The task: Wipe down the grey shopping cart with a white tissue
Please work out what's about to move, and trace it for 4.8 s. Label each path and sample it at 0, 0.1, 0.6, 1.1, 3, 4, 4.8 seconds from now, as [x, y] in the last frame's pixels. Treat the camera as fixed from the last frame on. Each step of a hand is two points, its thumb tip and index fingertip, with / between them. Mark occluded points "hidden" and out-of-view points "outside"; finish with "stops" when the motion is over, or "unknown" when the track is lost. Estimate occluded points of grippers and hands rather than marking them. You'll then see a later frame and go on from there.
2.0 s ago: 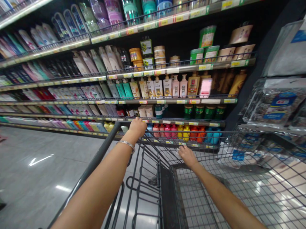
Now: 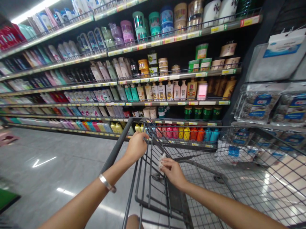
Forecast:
white tissue: [162, 162] [164, 164] [171, 174] [168, 173] hidden [179, 196] [186, 204]
grey wire shopping cart: [201, 175] [201, 176] [199, 178] [197, 176] [201, 184] stops
left hand: [141, 142]/[148, 139] [141, 141]/[147, 138] [144, 138]/[146, 138] [159, 170]/[157, 164] [162, 172]/[160, 164] stops
right hand: [159, 167]/[157, 166] [161, 169]/[160, 169] [170, 175]/[170, 174] [170, 176]/[166, 173] unknown

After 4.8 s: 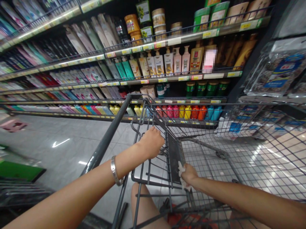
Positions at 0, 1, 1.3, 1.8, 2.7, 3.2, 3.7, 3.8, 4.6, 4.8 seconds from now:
white tissue: [183, 175] [175, 141] [177, 151] [178, 154] [171, 147] [175, 147] [169, 135] [171, 136] [180, 160] [182, 167]
right hand: [181, 176]/[181, 171] [176, 148]/[175, 143] [178, 157]/[176, 152] [181, 157]/[176, 149] [177, 154]/[168, 140] [182, 155]/[177, 141] [173, 139]/[167, 130] [175, 140]/[170, 132] unknown

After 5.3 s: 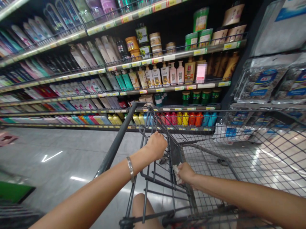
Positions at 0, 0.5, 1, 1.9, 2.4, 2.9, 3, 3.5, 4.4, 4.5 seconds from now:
white tissue: [177, 174] [175, 165] [167, 162] [147, 164] [162, 174] [154, 168] [152, 168] [153, 177] [170, 177] [170, 176]
grey wire shopping cart: [197, 163] [194, 160] [191, 156] [187, 159] [187, 158] [188, 158] [188, 158] [186, 154] stops
left hand: [164, 153]/[161, 147] [161, 151]/[159, 145] [157, 147]/[155, 142] [138, 144]/[134, 138] [142, 148]/[135, 155] [142, 148]/[135, 155] [142, 148]/[135, 155] [141, 148]/[135, 156] [142, 147]/[135, 155] [143, 146]/[135, 155]
right hand: [173, 173]/[175, 175] [173, 165]/[173, 166] [168, 165]/[167, 165] [153, 167]/[141, 164] [169, 175]/[162, 174] [160, 172]/[153, 169] [158, 171]/[150, 167] [156, 186]/[149, 189] [173, 191]/[175, 192] [174, 189]/[175, 191]

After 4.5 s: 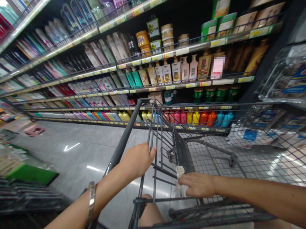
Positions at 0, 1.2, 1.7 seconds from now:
white tissue: [181, 178] [173, 144] [180, 161]
right hand: [186, 192]/[187, 194] [173, 144]/[172, 141] [181, 167]/[178, 164]

